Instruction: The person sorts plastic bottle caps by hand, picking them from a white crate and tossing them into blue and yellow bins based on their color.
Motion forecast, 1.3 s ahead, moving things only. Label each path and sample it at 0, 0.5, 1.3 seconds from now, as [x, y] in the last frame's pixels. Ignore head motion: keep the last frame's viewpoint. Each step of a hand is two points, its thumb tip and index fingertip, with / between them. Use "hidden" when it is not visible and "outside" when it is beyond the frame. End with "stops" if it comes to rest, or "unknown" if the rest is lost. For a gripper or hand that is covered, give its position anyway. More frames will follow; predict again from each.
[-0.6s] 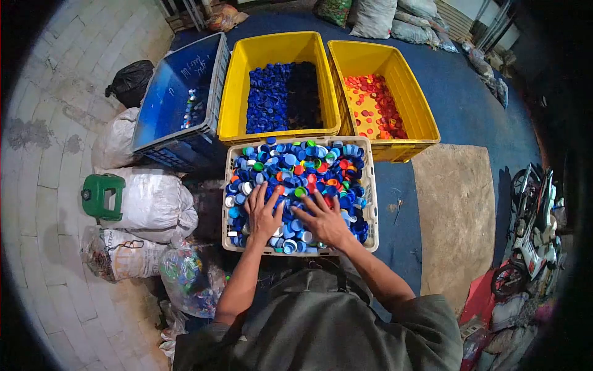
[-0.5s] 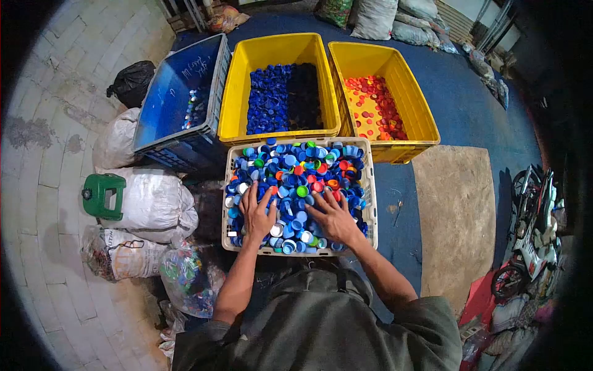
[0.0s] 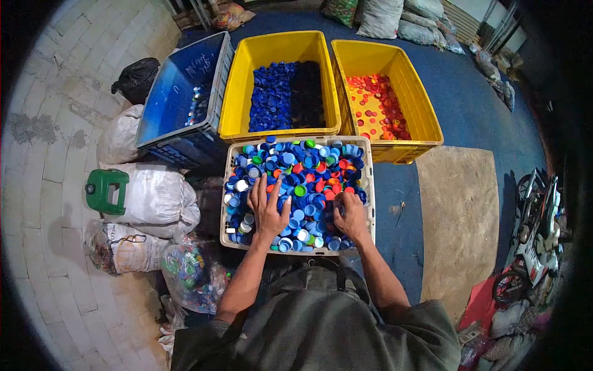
left hand: [287, 199]/[278, 181] [254, 216]/[244, 209] [295, 192]/[293, 182]
right hand: [338, 208]/[339, 199] [328, 198]/[330, 189] [325, 193]/[336, 192]

